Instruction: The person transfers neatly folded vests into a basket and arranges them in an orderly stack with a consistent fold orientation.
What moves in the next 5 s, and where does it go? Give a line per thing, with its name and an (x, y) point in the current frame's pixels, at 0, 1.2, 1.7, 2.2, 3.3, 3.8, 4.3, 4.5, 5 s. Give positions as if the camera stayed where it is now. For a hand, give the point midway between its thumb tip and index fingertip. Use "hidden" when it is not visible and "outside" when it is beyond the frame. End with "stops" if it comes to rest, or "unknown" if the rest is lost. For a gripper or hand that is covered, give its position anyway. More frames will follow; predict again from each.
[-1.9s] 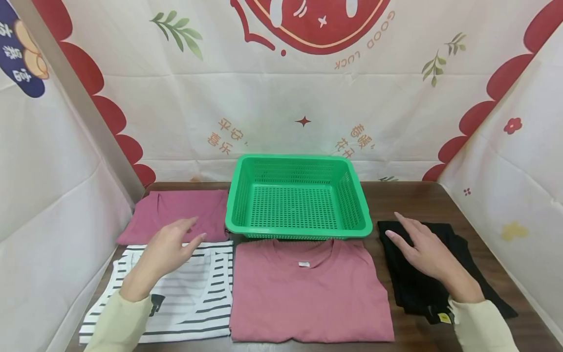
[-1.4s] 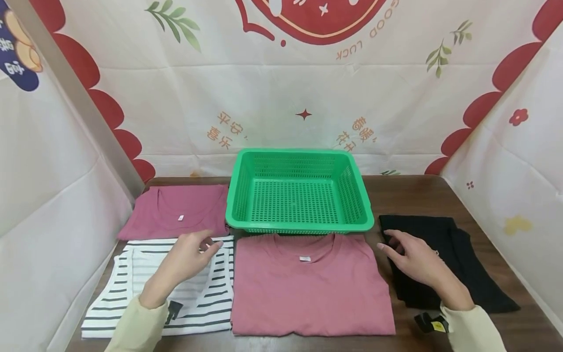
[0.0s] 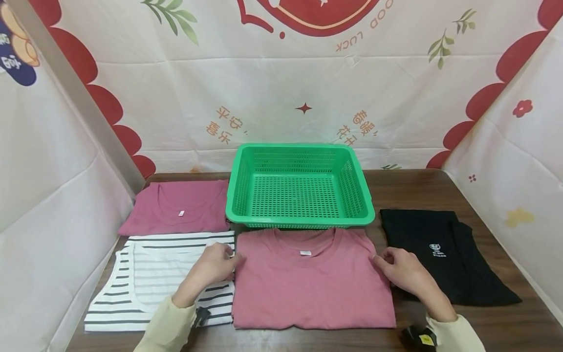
folded light pink vest: (311, 280) (312, 280) (312, 280) (312, 280) (313, 281) (314, 289) (318, 289) (319, 287) (318, 283)
left hand: (247, 261) (263, 260) (264, 259) (269, 258) (267, 257) (269, 265) (272, 264) (272, 261) (268, 252)
right hand: (384, 262) (378, 268) (376, 261) (375, 262) (369, 255) (370, 262) (377, 266) (382, 266) (384, 259)

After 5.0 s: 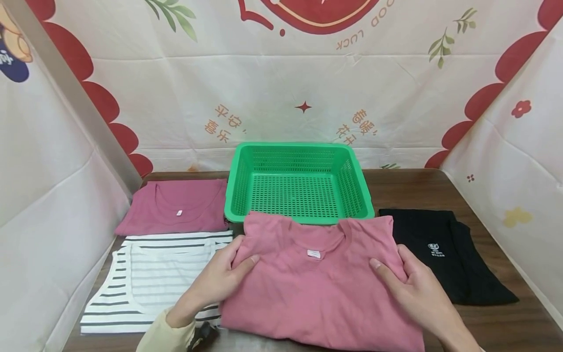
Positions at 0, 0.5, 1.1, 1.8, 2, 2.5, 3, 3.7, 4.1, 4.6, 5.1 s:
folded light pink vest: (318, 284) (318, 280) (317, 262) (310, 240) (308, 232) (303, 217) (302, 202) (303, 190) (302, 186) (302, 182) (302, 181)
left hand: (267, 253) (262, 250) (258, 234) (254, 216) (253, 210) (251, 198) (253, 182) (256, 172) (256, 168) (259, 163) (260, 161)
right hand: (385, 259) (390, 257) (392, 245) (382, 220) (378, 213) (370, 195) (365, 177) (363, 168) (360, 164) (358, 158) (356, 158)

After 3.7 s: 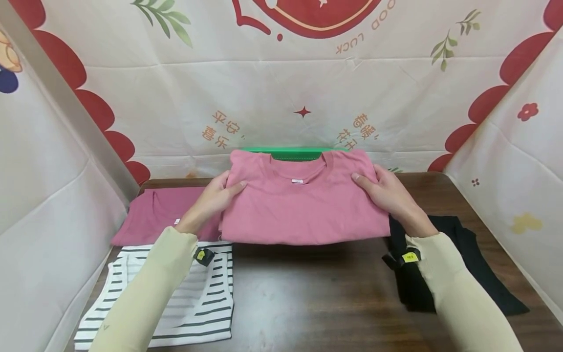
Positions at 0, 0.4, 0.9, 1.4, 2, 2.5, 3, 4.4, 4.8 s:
left hand: (254, 180) (255, 176) (257, 170) (259, 168) (260, 170) (261, 173) (261, 174) (261, 180) (262, 182)
right hand: (364, 174) (362, 170) (360, 165) (357, 164) (354, 165) (354, 171) (354, 174) (352, 180) (351, 183)

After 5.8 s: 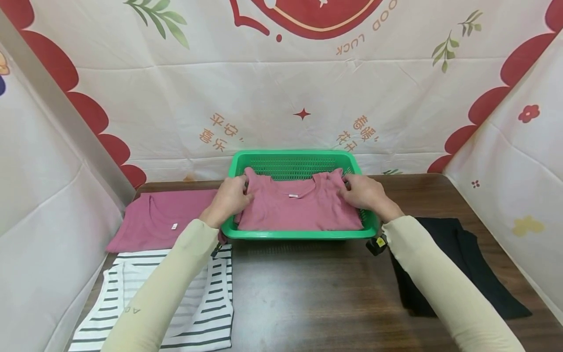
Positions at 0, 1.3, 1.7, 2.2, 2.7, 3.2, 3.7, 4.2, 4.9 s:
left hand: (261, 193) (256, 203) (264, 202) (266, 197) (269, 196) (289, 209) (320, 234) (348, 257) (376, 264)
right hand: (349, 189) (349, 196) (349, 198) (348, 198) (350, 192) (365, 196) (396, 208) (421, 218) (445, 232)

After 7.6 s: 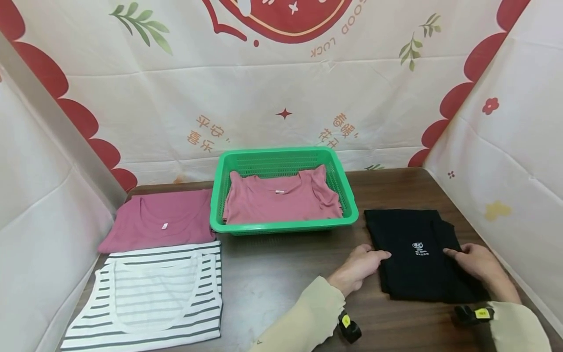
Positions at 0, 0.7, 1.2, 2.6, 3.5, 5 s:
folded black vest with white logo: (422, 257) (406, 264) (402, 263) (402, 265) (408, 259) (347, 218)
left hand: (390, 251) (381, 253) (377, 254) (377, 255) (393, 256) (314, 204)
right hand: (462, 254) (442, 253) (437, 251) (442, 253) (447, 247) (391, 204)

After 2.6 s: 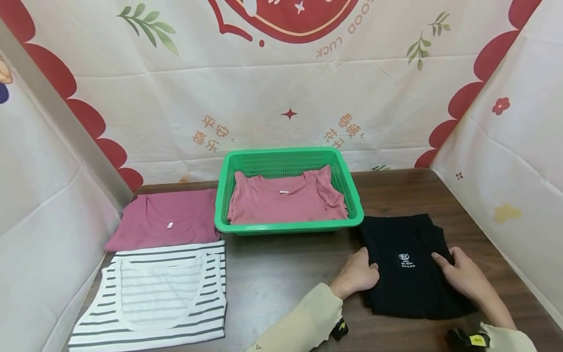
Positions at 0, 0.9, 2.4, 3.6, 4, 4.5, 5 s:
folded black vest with white logo: (408, 268) (415, 262) (353, 219) (311, 197) (302, 190) (297, 184) (294, 182)
left hand: (382, 257) (399, 259) (319, 205) (279, 189) (268, 182) (263, 175) (263, 176)
right hand: (450, 256) (455, 250) (398, 206) (351, 183) (341, 178) (334, 170) (330, 168)

